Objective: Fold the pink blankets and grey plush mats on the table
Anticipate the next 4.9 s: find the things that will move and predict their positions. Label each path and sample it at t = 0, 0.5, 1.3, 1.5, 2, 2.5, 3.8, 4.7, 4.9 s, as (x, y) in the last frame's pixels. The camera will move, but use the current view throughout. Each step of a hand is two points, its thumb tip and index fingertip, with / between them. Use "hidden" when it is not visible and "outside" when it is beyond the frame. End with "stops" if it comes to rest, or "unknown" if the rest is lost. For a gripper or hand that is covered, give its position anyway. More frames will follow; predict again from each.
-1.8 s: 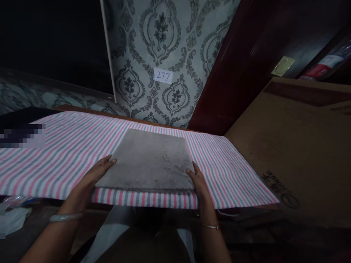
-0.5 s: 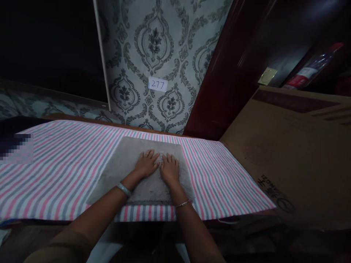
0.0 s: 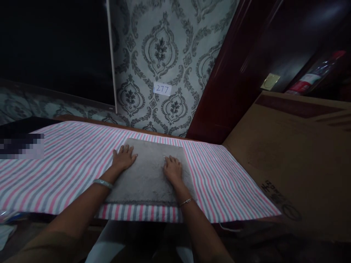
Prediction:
left hand: (135, 154)/(131, 147) (166, 156)/(165, 149) (136, 154)/(133, 147) (134, 157)/(132, 150) (150, 190)/(153, 176) (132, 192)/(129, 177) (129, 187)/(123, 173) (146, 156)/(140, 148) (145, 156)/(137, 149)
right hand: (167, 163)/(166, 157) (168, 158)/(169, 152) (169, 159)/(170, 153) (167, 165)/(168, 157) (162, 189)/(162, 174) (163, 189)/(164, 175) (169, 178)/(167, 168) stops

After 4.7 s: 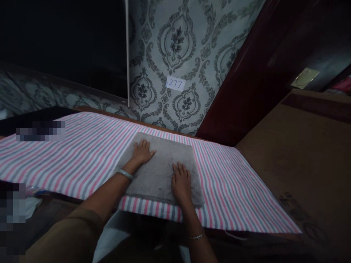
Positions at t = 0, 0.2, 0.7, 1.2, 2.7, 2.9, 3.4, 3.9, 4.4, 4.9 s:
left hand: (155, 150)/(149, 143) (153, 151)/(146, 143) (151, 152)/(145, 144) (152, 141)/(145, 135) (184, 188)/(192, 180) (183, 198)/(191, 188) (172, 173)/(176, 165) (161, 163)/(161, 153) (148, 143)/(146, 137) (167, 151)/(165, 143)
right hand: (175, 176)/(173, 165) (175, 176)/(173, 165) (175, 176)/(172, 165) (175, 176)/(172, 164) (204, 176)/(199, 171) (205, 169)/(199, 166) (187, 173)/(183, 170) stops

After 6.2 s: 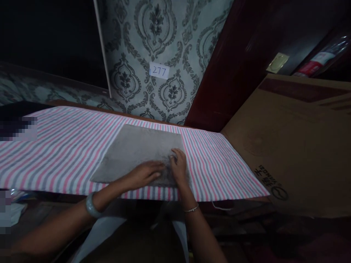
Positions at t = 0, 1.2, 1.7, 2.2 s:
left hand: (159, 177)/(166, 170) (108, 160)/(104, 153) (110, 157)/(108, 155) (107, 163)/(107, 161)
right hand: (172, 157)/(171, 150) (160, 166)/(160, 155) stops

